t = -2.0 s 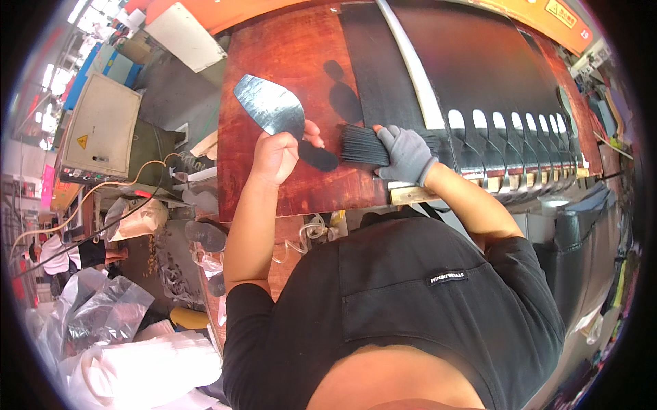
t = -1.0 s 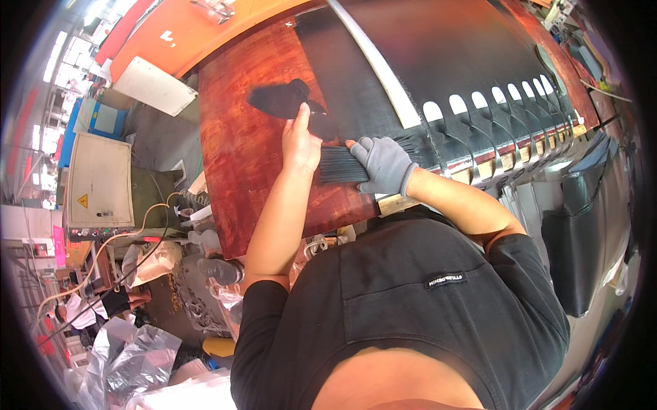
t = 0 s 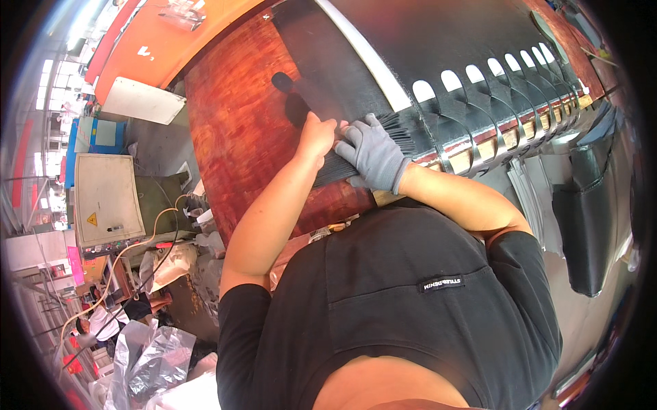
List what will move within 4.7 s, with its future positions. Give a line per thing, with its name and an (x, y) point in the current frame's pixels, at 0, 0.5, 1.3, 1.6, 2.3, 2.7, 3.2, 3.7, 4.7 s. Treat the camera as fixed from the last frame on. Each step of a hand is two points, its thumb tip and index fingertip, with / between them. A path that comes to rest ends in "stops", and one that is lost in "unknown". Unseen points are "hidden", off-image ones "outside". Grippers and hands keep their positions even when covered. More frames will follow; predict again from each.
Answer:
stack of black insoles: (354, 154) (352, 161) (359, 167) (356, 169) stops
black insole: (320, 111) (325, 125) (332, 132) (301, 60) hidden hidden hidden hidden hidden
black insole: (292, 99) (292, 99) (292, 99) (292, 99) (292, 99) (296, 104) (273, 99) (280, 120) (275, 130)
left hand: (333, 117)/(325, 108) (314, 144)/(326, 118) (321, 143)/(333, 131) (290, 91)/(288, 59) (308, 165)/(329, 149) (277, 116)/(294, 95) (283, 114)/(283, 116) (283, 104)/(276, 96) (277, 135)/(266, 142)
right hand: (353, 179)/(338, 146) (356, 182)/(342, 151) (361, 192)/(342, 157) (353, 177)/(342, 162) (352, 175)/(340, 160) (352, 177)/(339, 163) (354, 180)/(341, 161) (360, 191)/(340, 159) (354, 195)/(341, 157)

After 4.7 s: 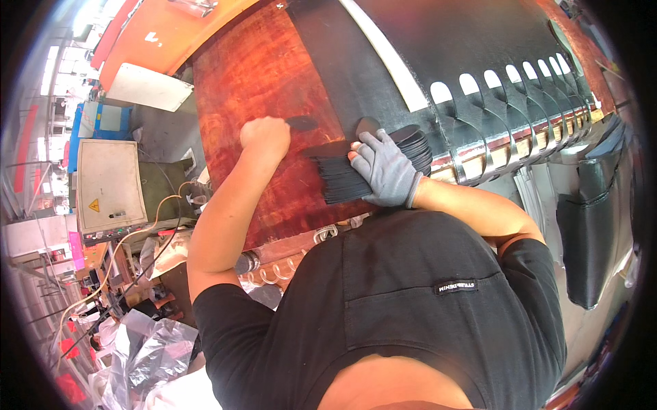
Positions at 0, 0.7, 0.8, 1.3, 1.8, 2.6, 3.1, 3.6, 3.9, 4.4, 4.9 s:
stack of black insoles: (364, 167) (365, 175) (366, 177) (376, 172) (377, 171) (370, 158) (345, 152) (346, 147) (347, 154) (344, 159) (280, 151)
black insole: (287, 124) (322, 135) (322, 136) hidden hidden hidden hidden hidden hidden hidden hidden
left hand: (288, 127)/(276, 134) (346, 136)/(344, 140) (349, 141)/(348, 139) (361, 138)/(355, 132) (366, 157)/(365, 135) (342, 187)/(335, 144) (327, 184)/(301, 145) (314, 157)/(306, 143) (313, 156)/(305, 139) (294, 158)/(286, 141) (265, 179)/(299, 138)
right hand: (364, 193)/(353, 155) (372, 194)/(358, 154) (376, 164)/(367, 129) (399, 138)/(392, 133) (398, 161)/(392, 120) (387, 177)/(371, 136) (363, 169)/(339, 125) (363, 164)/(339, 118) (364, 165)/(345, 125) (361, 175)/(341, 135) (304, 190)/(305, 141)

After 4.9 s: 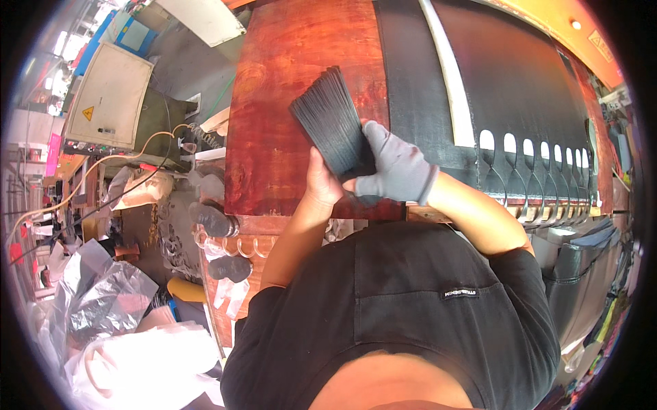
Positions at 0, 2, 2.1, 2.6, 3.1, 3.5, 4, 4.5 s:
stack of black insoles: (337, 128) (317, 205) (316, 207) (322, 203) (322, 208) (329, 230) (354, 243) (342, 219)
left hand: (314, 149)/(354, 124) (338, 221)/(346, 215) (332, 221)/(345, 217) (352, 226)/(348, 217) (351, 227)/(349, 240) (333, 228)/(354, 242) (340, 221)/(372, 233) (331, 208)/(375, 186)
right hand: (348, 176)/(365, 129) (343, 199)/(332, 187) (345, 201)/(332, 189) (357, 210)/(337, 200) (372, 206)/(346, 176) (364, 238)/(359, 212) (359, 227)/(358, 207) (381, 137)/(368, 152)

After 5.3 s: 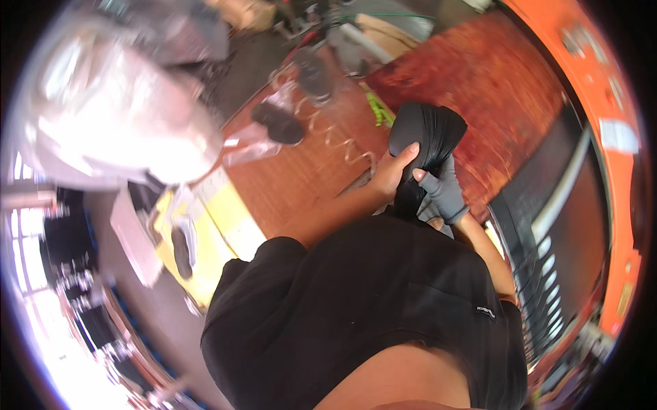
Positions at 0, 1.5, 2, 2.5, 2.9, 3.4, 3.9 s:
stack of black insoles: (421, 152) (278, 209) (273, 205) (271, 204) (277, 215) (258, 217) (258, 217)
left hand: (414, 144)/(419, 139) (262, 183)/(266, 185) (274, 216)/(285, 218) (260, 192)/(257, 189) (263, 205)/(273, 203) (326, 162)/(309, 141) (517, 238)/(526, 224)
right hand: (415, 169)/(433, 140) (268, 192)/(279, 194) (272, 214)/(285, 224) (269, 182)/(271, 181) (263, 192)/(263, 199) (372, 167)/(374, 175) (541, 292)/(525, 298)

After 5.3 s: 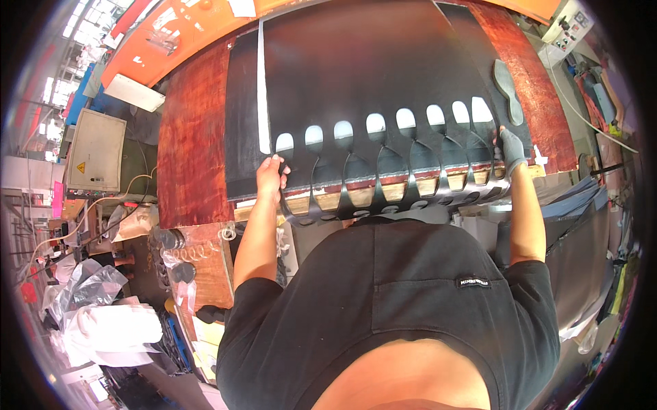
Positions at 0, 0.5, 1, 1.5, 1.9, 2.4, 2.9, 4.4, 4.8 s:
black sheet with cutouts: (370, 87) (367, 80) (372, 77) (363, 76) (366, 76) (376, 75) stops
insole-shaped cutting die: (507, 90) (507, 90) (506, 85) (492, 60) (302, 97) (288, 95) (289, 95) (258, 79) (258, 79)
left hand: (275, 155)/(282, 161) (268, 131)/(273, 137) (265, 137)/(266, 146) (276, 134)/(267, 136) (282, 132)/(273, 127) (280, 130)/(273, 120) (295, 66)/(290, 57) (274, 190)/(272, 189) (265, 167)/(260, 174)
right hand: (500, 126)/(494, 134) (488, 101)/(483, 106) (506, 97)/(517, 95) (497, 83)/(497, 73) (320, 76)/(307, 76) (303, 106)/(311, 80) (294, 135)/(295, 90) (452, 155)/(461, 147) (437, 144)/(443, 135)

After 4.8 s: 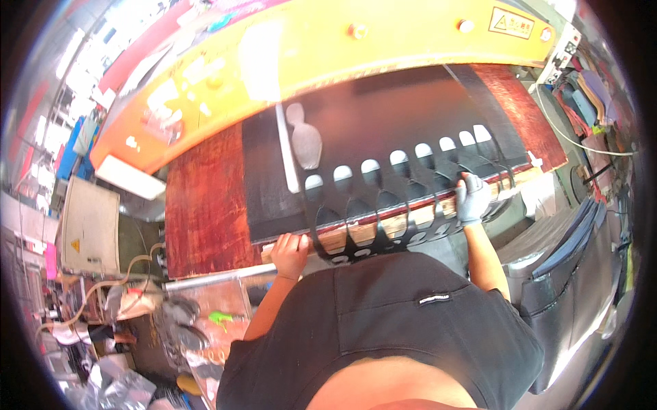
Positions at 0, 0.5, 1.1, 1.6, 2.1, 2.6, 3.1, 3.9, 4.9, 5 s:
insole-shaped cutting die: (304, 138) (304, 138) (304, 138) (304, 138) (304, 138) (346, 274) (386, 272) (384, 278) hidden hidden
large red wooden cutting board: (205, 205) (206, 233) (209, 248) (218, 264) (232, 326) (236, 328) (236, 328) (236, 328) (258, 380) (279, 404)
left hand: (304, 237)/(299, 244) (293, 216)/(289, 228) (293, 208)/(289, 216) (300, 233)/(298, 245) (337, 332)/(331, 337) (347, 332)/(342, 323) (347, 330)/(342, 321) (352, 371)/(346, 367) (328, 359)/(324, 362) (324, 357)/(320, 359)
right hand: (461, 183)/(465, 174) (520, 78)/(514, 77) (503, 148)/(504, 155) (512, 174)/(513, 178) (526, 237)/(536, 227) (337, 309)/(346, 276) (374, 295)/(383, 261) (448, 311)/(460, 291) (536, 264)/(535, 261) (523, 271)/(523, 268)

